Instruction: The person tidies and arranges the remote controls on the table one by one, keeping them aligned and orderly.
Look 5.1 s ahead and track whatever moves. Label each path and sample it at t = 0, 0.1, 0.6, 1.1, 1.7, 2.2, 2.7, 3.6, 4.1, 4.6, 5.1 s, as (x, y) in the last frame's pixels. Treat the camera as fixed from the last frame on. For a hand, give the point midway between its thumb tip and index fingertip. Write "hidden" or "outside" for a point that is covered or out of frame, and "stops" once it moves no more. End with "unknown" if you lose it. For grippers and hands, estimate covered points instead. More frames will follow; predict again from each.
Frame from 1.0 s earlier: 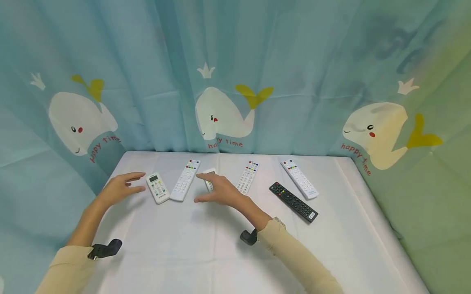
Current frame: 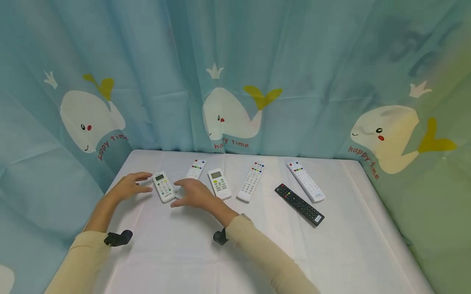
white air-conditioner remote with display: (163, 187) (163, 187) (163, 187) (163, 187) (164, 186) (163, 187) (162, 187) (157, 189) (158, 192) (161, 198) (158, 205)
left hand: (151, 183) (151, 183) (153, 181) (154, 181) (155, 182) (155, 182) (155, 182) (150, 185) (151, 186) (155, 192) (154, 198)
right hand: (172, 195) (171, 196) (167, 195) (167, 197) (169, 197) (169, 196) (167, 196) (163, 199) (163, 203) (164, 211) (161, 219)

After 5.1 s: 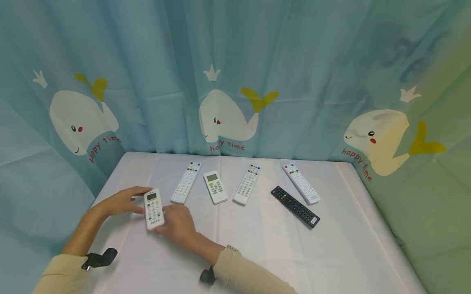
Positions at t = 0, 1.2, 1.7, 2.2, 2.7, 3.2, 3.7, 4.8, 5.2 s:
white air-conditioner remote with display: (154, 209) (145, 220) stops
left hand: (149, 202) (141, 210) (141, 211) (141, 211) (140, 209) (143, 195) (162, 194) (174, 195) (174, 195)
right hand: (156, 223) (147, 233) (146, 234) (145, 235) (144, 237) (158, 217) (176, 202) (183, 198) (181, 197)

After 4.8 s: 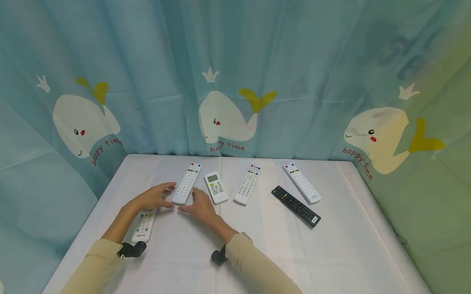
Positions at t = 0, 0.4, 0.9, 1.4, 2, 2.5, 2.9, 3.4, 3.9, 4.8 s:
long white TV remote: (187, 183) (187, 183) (187, 183) (188, 182) (186, 183) (184, 182) (185, 182) (186, 186) (185, 193) (178, 211)
left hand: (175, 196) (175, 196) (177, 193) (180, 193) (180, 193) (178, 193) (179, 194) (179, 198) (178, 207) (171, 226)
right hand: (183, 199) (182, 198) (183, 198) (183, 197) (184, 197) (183, 193) (185, 193) (186, 198) (186, 205) (179, 225)

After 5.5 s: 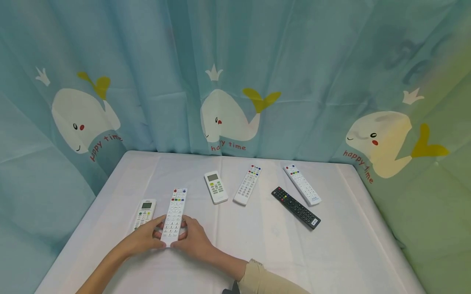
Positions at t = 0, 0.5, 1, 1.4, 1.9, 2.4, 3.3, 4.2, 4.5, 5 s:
left hand: (165, 232) (166, 231) (164, 231) (164, 230) (168, 216) (184, 204) (203, 198) (208, 193) stops
right hand: (176, 231) (176, 230) (176, 230) (176, 231) (183, 226) (199, 213) (219, 195) (220, 190) (218, 192) (216, 197)

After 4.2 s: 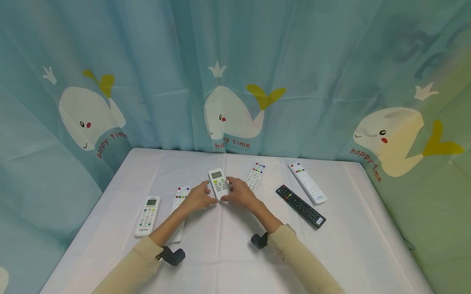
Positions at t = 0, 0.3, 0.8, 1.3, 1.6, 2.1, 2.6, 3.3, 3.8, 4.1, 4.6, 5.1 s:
short white remote with display and yellow-green buttons: (219, 185) (218, 184) (217, 183) (217, 184) (216, 184) (216, 186) (218, 190) (218, 203) (217, 211) (214, 213) (213, 216) (212, 217)
left hand: (212, 191) (213, 191) (214, 191) (214, 193) (212, 193) (211, 193) (211, 197) (212, 210) (209, 219) (207, 221) (206, 223) (204, 224)
right hand: (223, 188) (222, 190) (219, 195) (217, 195) (217, 194) (217, 195) (218, 202) (218, 214) (216, 223) (215, 226) (214, 229) (213, 230)

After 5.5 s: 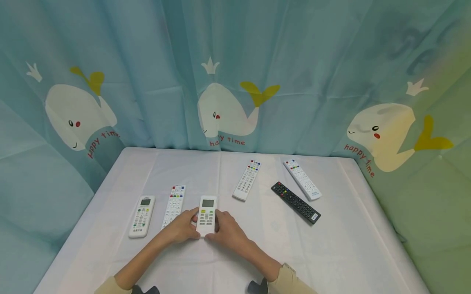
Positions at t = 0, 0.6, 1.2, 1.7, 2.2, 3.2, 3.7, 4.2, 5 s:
left hand: (198, 223) (197, 222) (201, 212) (211, 203) (220, 198) (234, 193) (236, 192) (238, 192) (242, 191)
right hand: (207, 228) (207, 230) (219, 221) (234, 208) (249, 193) (260, 173) (261, 170) (259, 169) (257, 169)

